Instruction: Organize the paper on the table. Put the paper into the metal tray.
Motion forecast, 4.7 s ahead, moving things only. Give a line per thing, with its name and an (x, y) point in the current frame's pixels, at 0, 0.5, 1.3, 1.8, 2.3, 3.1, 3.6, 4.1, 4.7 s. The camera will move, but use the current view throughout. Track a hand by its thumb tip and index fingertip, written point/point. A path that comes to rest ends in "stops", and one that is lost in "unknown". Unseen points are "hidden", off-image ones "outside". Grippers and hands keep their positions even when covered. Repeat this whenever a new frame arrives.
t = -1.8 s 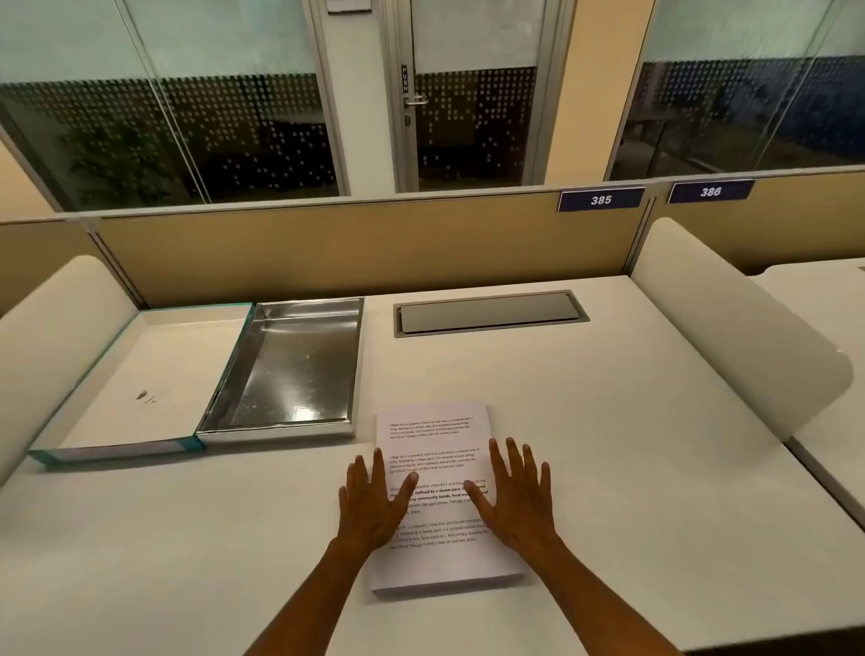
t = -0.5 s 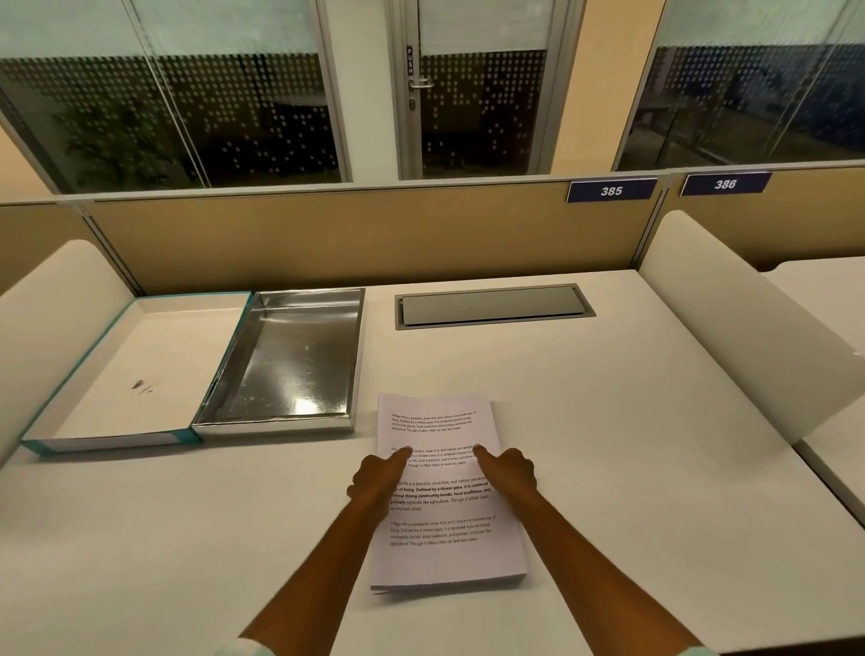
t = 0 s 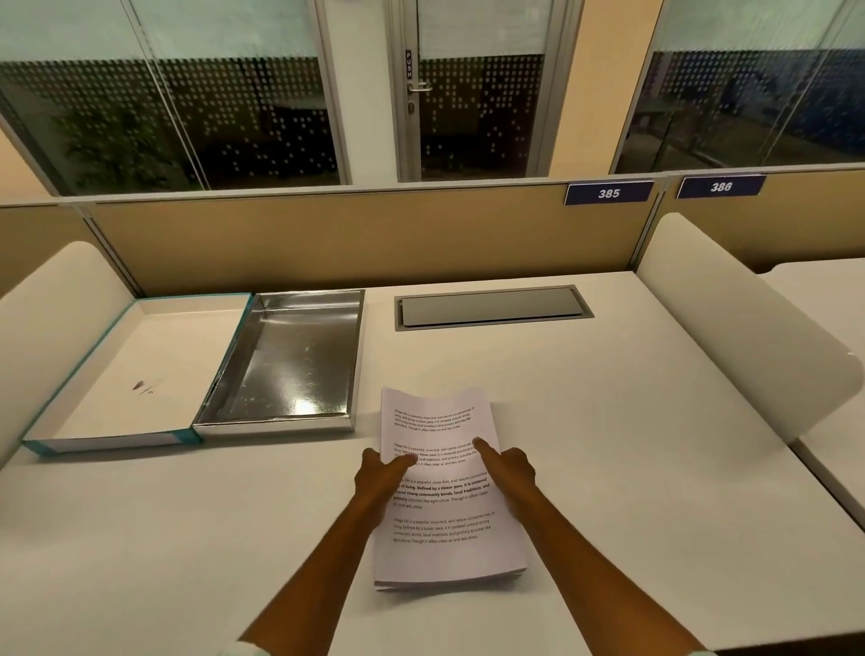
stack of printed paper: (443, 484) (441, 484) (444, 428) (444, 423) (441, 422) (444, 418) (405, 389) (327, 356) (285, 345)
left hand: (416, 457)/(391, 458) (391, 478)/(379, 463) (384, 442)/(377, 422) (359, 320)/(379, 357) (370, 326)/(383, 352) (386, 436)/(382, 419) (352, 402)/(347, 393) (277, 357)/(277, 355) (242, 341)/(243, 347)
right hand: (475, 439)/(486, 461) (487, 461)/(494, 455) (499, 432)/(511, 409) (526, 338)/(511, 347) (510, 328)/(510, 339) (501, 434)/(503, 418) (461, 393)/(465, 383) (380, 353)/(385, 352) (327, 336)/(331, 338)

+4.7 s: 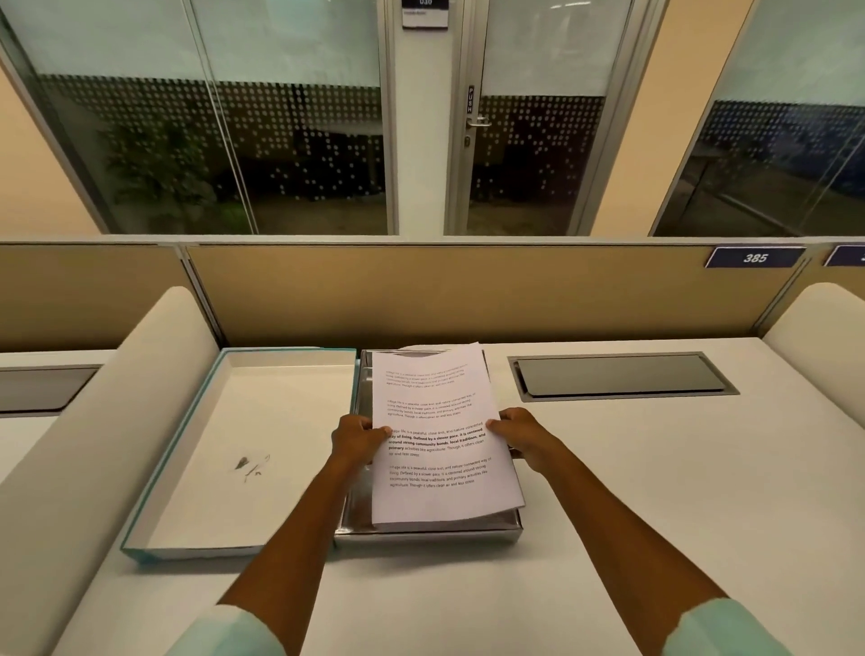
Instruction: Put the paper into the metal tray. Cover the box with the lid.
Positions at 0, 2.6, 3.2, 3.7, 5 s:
stack of printed paper: (438, 431) (421, 435) (422, 439) (422, 439) hidden
teal and white box lid: (257, 446) (257, 446) (257, 446) (258, 446) (423, 419)
left hand: (391, 427)/(385, 430) (412, 498)/(379, 441) (245, 526)/(260, 553) (273, 535)/(240, 545) (397, 549)/(406, 491)
right hand: (487, 422)/(487, 423) (444, 478)/(463, 448) (506, 479)/(523, 470) (509, 494)/(508, 511) (517, 471)/(504, 486)

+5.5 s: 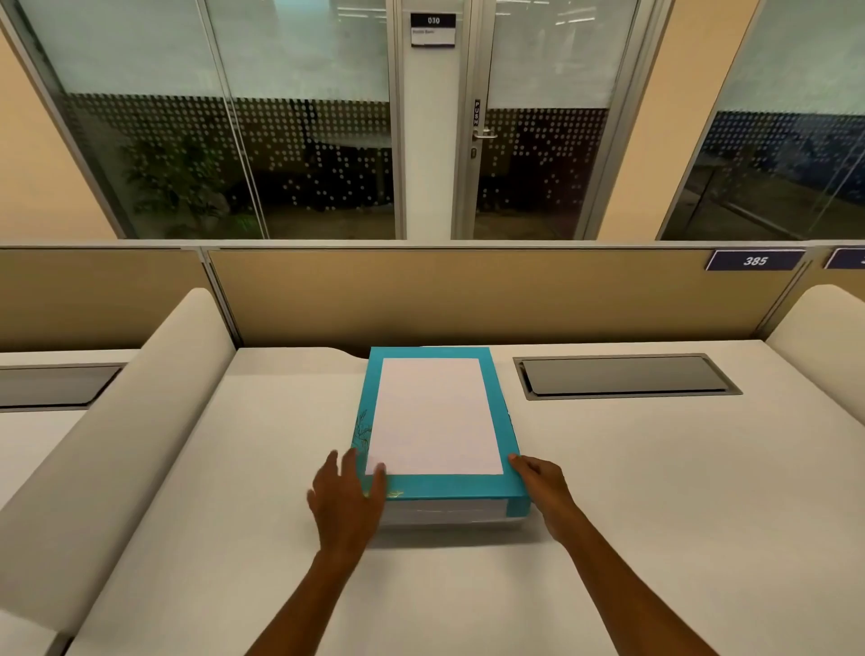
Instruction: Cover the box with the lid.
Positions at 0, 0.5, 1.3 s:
left hand: (383, 470)/(357, 454) (370, 478)/(355, 472) (401, 428)/(383, 399)
right hand: (507, 456)/(507, 468) (507, 469)/(506, 478) (459, 424)/(476, 395)

